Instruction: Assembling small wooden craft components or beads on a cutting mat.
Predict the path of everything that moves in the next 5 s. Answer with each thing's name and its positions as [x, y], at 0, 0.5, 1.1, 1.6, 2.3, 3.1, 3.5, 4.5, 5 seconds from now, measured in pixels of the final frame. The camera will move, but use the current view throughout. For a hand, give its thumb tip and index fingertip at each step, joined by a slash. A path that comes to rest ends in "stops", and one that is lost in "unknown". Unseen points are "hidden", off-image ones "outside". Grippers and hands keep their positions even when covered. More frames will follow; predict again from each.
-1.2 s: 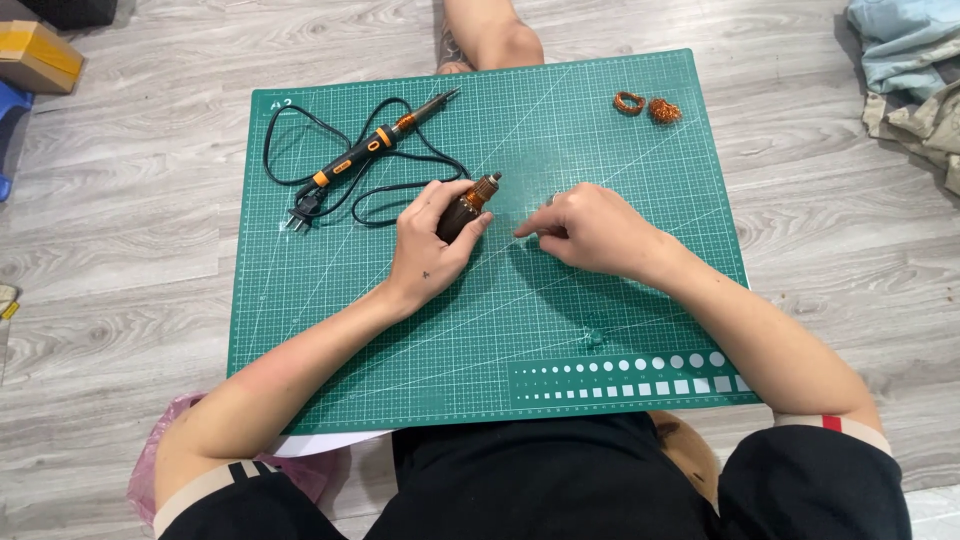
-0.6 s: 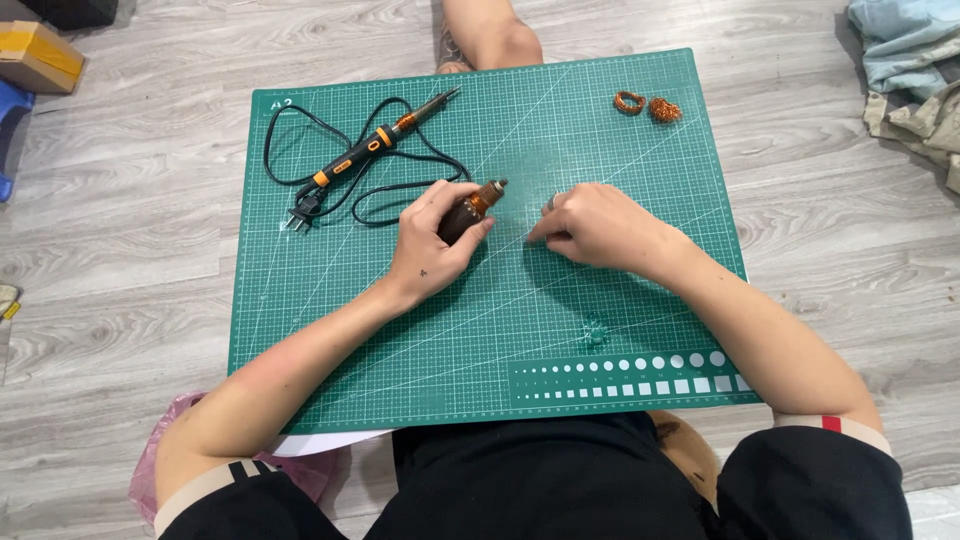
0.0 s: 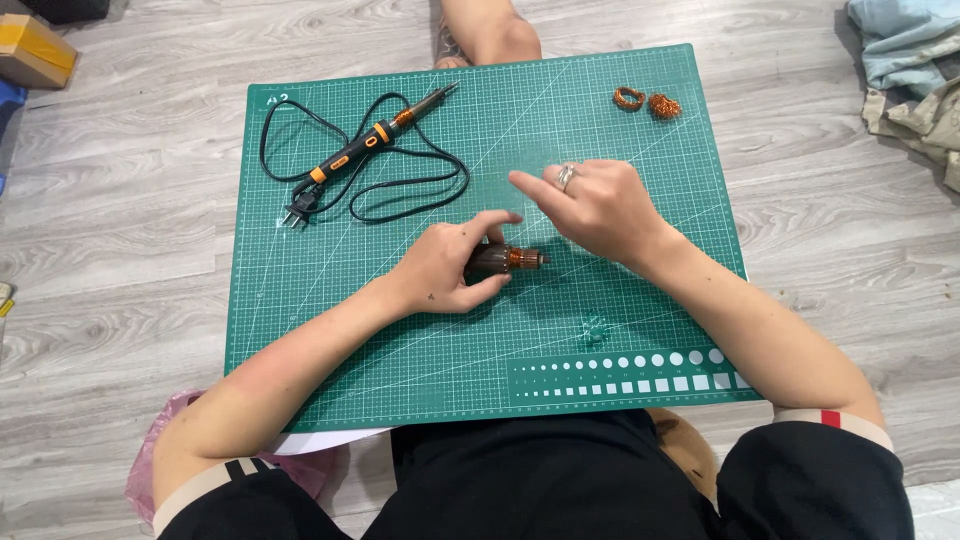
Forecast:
dark brown wooden piece with amber tip: [502, 260] [496, 242] [467, 204] [471, 209] [498, 257] [462, 198] [491, 231] [483, 213] [475, 208]
left hand: [505, 278]/[515, 219] [512, 257]/[512, 232] [482, 211]/[471, 184] [490, 215]/[479, 189] [505, 267]/[497, 225] [475, 205]/[463, 181] [498, 247]/[497, 214] [495, 227]/[487, 197] [489, 218]/[478, 187]
right hand: [550, 175]/[510, 171] [518, 204]/[521, 212] [520, 217]/[515, 227] [523, 230]/[516, 237] [508, 226]/[526, 229] [530, 210]/[522, 221] [538, 215]/[541, 223] [510, 224]/[518, 220] [530, 228]/[528, 233]

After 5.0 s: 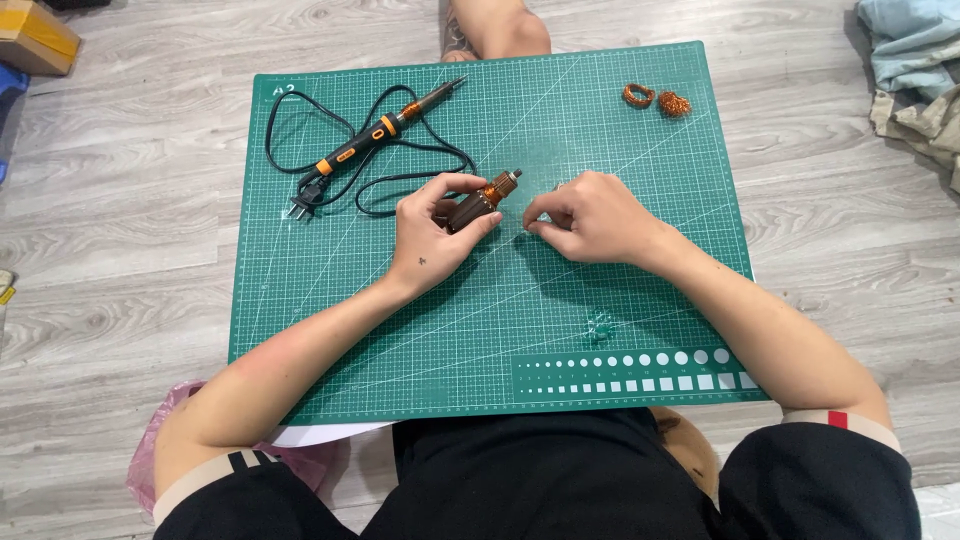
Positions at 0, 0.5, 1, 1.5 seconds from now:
dark brown wooden piece with amber tip: [482, 202] [479, 201] [500, 234] [499, 239]
left hand: [495, 213]/[486, 182] [493, 210]/[484, 181] [507, 245]/[510, 216] [512, 248]/[515, 226]
right hand: [536, 224]/[535, 229] [550, 235]/[529, 244] [546, 193]/[532, 195] [516, 218]/[528, 226]

